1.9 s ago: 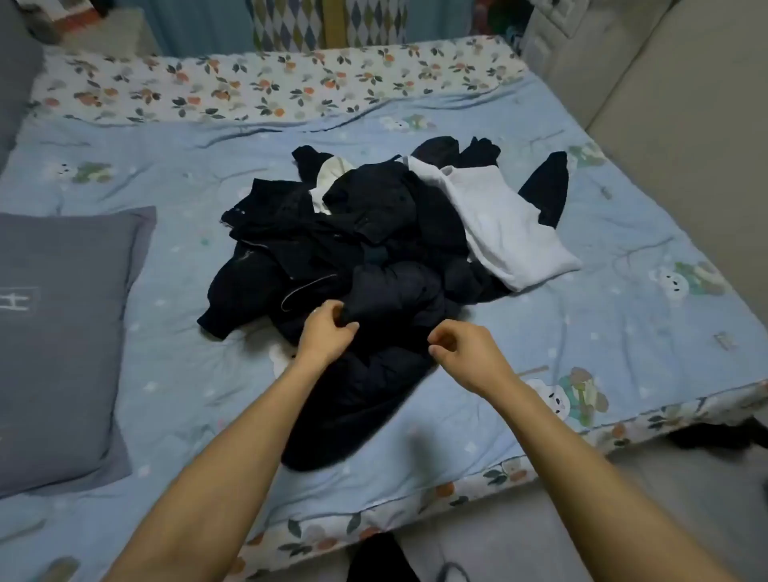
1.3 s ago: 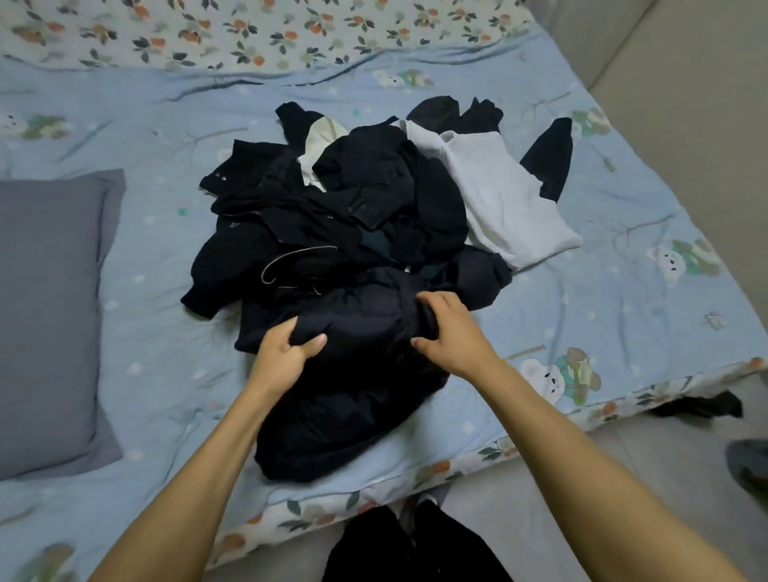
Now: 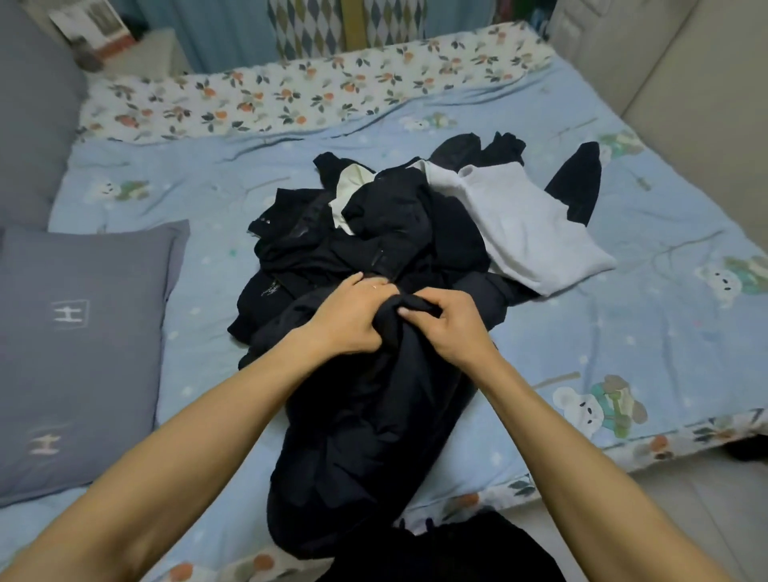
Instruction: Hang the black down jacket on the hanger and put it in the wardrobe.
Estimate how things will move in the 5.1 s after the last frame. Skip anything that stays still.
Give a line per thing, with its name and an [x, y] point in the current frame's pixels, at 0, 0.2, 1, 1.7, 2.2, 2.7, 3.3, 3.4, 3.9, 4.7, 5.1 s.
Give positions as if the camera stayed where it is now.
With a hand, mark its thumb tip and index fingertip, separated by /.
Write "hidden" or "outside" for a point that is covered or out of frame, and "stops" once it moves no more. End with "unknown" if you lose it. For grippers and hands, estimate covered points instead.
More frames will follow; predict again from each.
black down jacket: [366, 402] [371, 415] [390, 443] [419, 328] [399, 416] [414, 435] [406, 444] [407, 446] [389, 436] [410, 432] [501, 532]
left hand: [376, 332]/[397, 305] [354, 344]/[352, 336] [380, 366]/[379, 365] [336, 251]/[338, 228] [327, 414]/[306, 357] [372, 435]/[328, 378] [369, 520]/[342, 452] [349, 500]/[346, 484] [328, 385]/[331, 373] [315, 317]/[328, 310] [393, 312]/[429, 300]
right hand: [399, 310]/[402, 313] [406, 365]/[418, 342] [414, 386]/[420, 334] [430, 203]/[411, 158] [421, 378]/[418, 366] [464, 440]/[461, 438] [439, 430]/[435, 423] [448, 424]/[440, 410] [397, 399]/[401, 390] [520, 359]/[507, 371] [511, 547]/[490, 451]

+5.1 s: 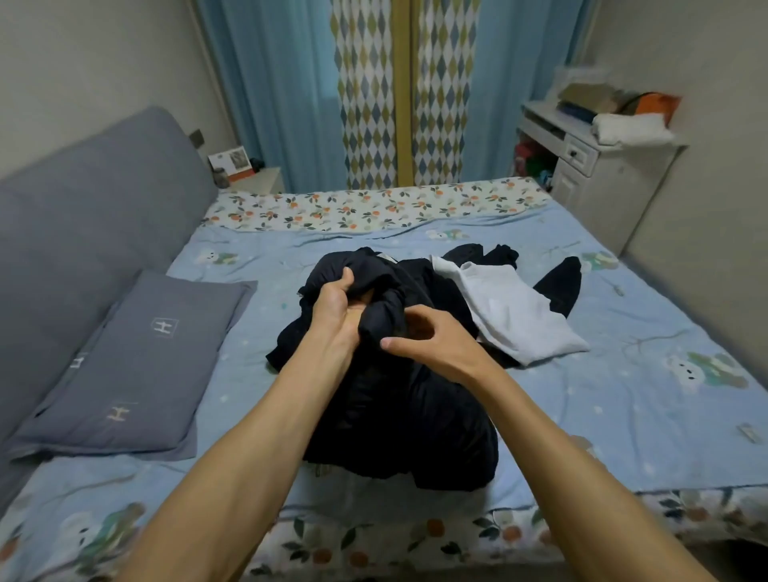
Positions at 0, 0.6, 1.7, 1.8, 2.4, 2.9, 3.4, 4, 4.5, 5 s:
black down jacket: [396, 384] [411, 372] [330, 412] [323, 425] [299, 417] [279, 415] [241, 556] outside [281, 419] [294, 352]
left hand: [358, 267]/[380, 273] [335, 243]/[339, 257] [269, 349]/[263, 329] [248, 348]/[259, 337] [256, 368]/[261, 349] [227, 370]/[229, 375] [94, 377]/[93, 430] [180, 456]/[167, 488] [230, 302]/[224, 320] [275, 307]/[275, 296]
right hand: [381, 340]/[388, 323] [470, 248]/[439, 239] [376, 311]/[377, 320] [371, 318]/[380, 329] [378, 378]/[379, 369] [362, 356]/[370, 347] [392, 379]/[411, 367] [428, 477]/[443, 465] [370, 308]/[383, 308] [352, 318]/[360, 308]

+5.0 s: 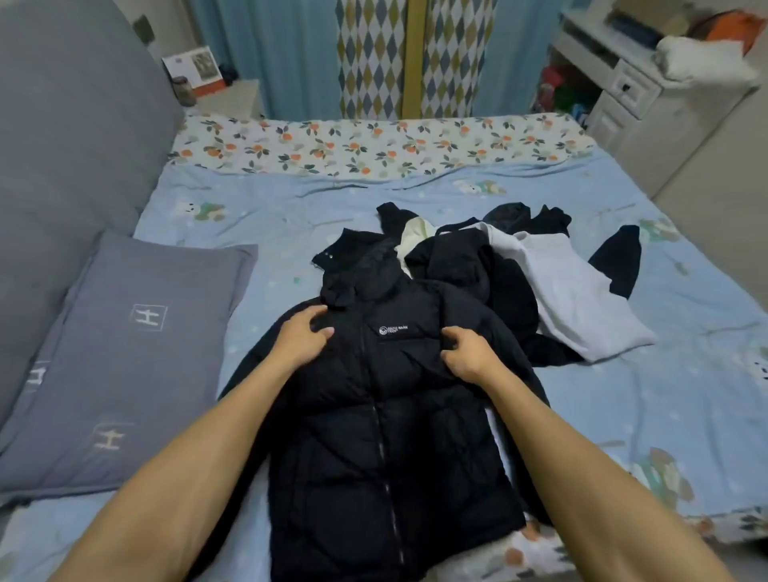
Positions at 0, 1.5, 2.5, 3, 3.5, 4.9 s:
black down jacket: [384, 420] outside hidden hidden hidden hidden

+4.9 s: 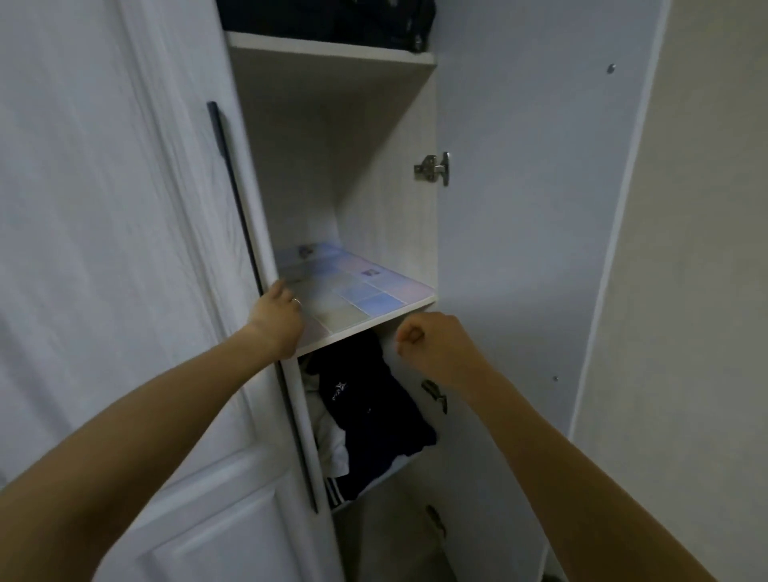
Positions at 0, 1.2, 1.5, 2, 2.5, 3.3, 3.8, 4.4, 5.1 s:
green plastic hanger: hidden [159, 208] [159, 208] [159, 208] [159, 208] [176, 169] [170, 159] [257, 417] outside
white wardrobe door with black handle: [144, 300] [63, 505] outside outside stops
left hand: [286, 338]/[291, 318] outside outside outside [158, 279]/[157, 291] [194, 192]/[192, 209] [188, 189]/[186, 202] [299, 458]/[300, 468] outside
right hand: [402, 347]/[401, 345] outside outside outside [275, 325]/[266, 334] [284, 271]/[288, 282] [311, 274]/[297, 283] [397, 479]/[395, 487] outside

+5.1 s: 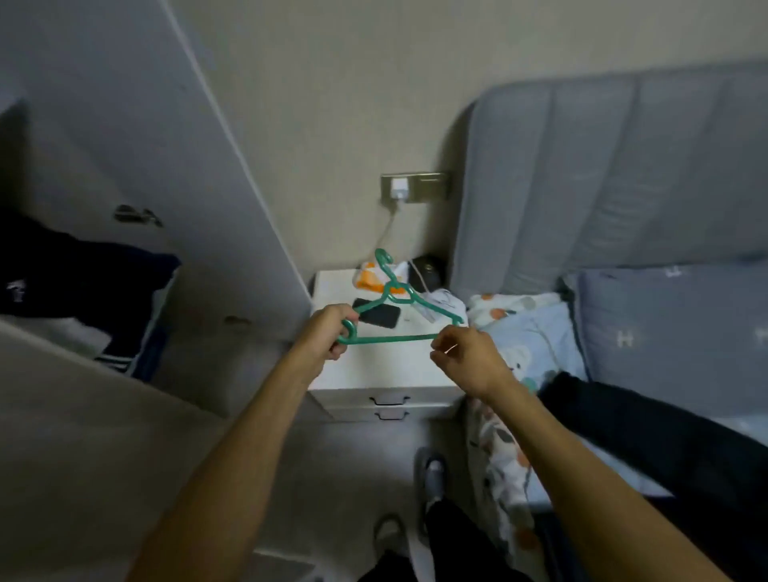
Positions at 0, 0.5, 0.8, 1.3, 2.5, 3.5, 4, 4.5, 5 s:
black down jacket: [684, 480] [684, 480] [684, 480] [684, 480] outside outside outside outside hidden
green plastic hanger: [396, 314] [674, 457] [748, 492] [763, 463] outside outside outside outside outside
left hand: [354, 318]/[351, 327] [572, 393]/[567, 401] [640, 438]/[648, 390] [704, 486]/outside outside outside outside outside outside
right hand: [435, 358]/[434, 353] [651, 498]/[733, 446] [720, 537]/outside [748, 505]/outside outside outside outside outside outside

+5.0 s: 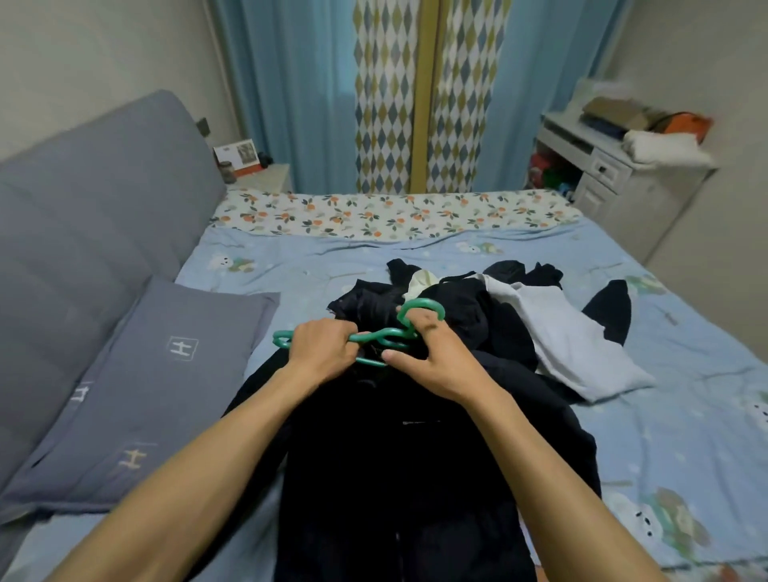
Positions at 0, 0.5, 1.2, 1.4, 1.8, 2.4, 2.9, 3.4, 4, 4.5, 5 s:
black down jacket: [402, 462] [405, 473] [407, 441] [409, 438] [406, 441] [414, 441] [416, 439] [413, 439] [415, 444] [417, 446] [423, 444]
green plastic hanger: [384, 343] [387, 337] [406, 321] [403, 325] [406, 327] [419, 346] [441, 350] [456, 356] [415, 354] stops
left hand: [348, 340]/[344, 344] [356, 344]/[339, 355] [328, 323]/[333, 332] [329, 325]/[338, 323] [350, 328]/[348, 334] [343, 330]/[352, 337] [348, 339]/[356, 346] [372, 342]/[370, 341] [349, 354]/[352, 349] [353, 351]/[346, 349] [357, 340]/[345, 341]
right hand: [386, 352]/[399, 317] [403, 329]/[414, 343] [428, 313]/[425, 312] [422, 316]/[419, 315] [426, 320]/[424, 320] [446, 337]/[460, 346] [384, 340]/[380, 329] [376, 344]/[379, 342] [446, 356]/[440, 335] [445, 341]/[448, 335] [448, 341]/[442, 335]

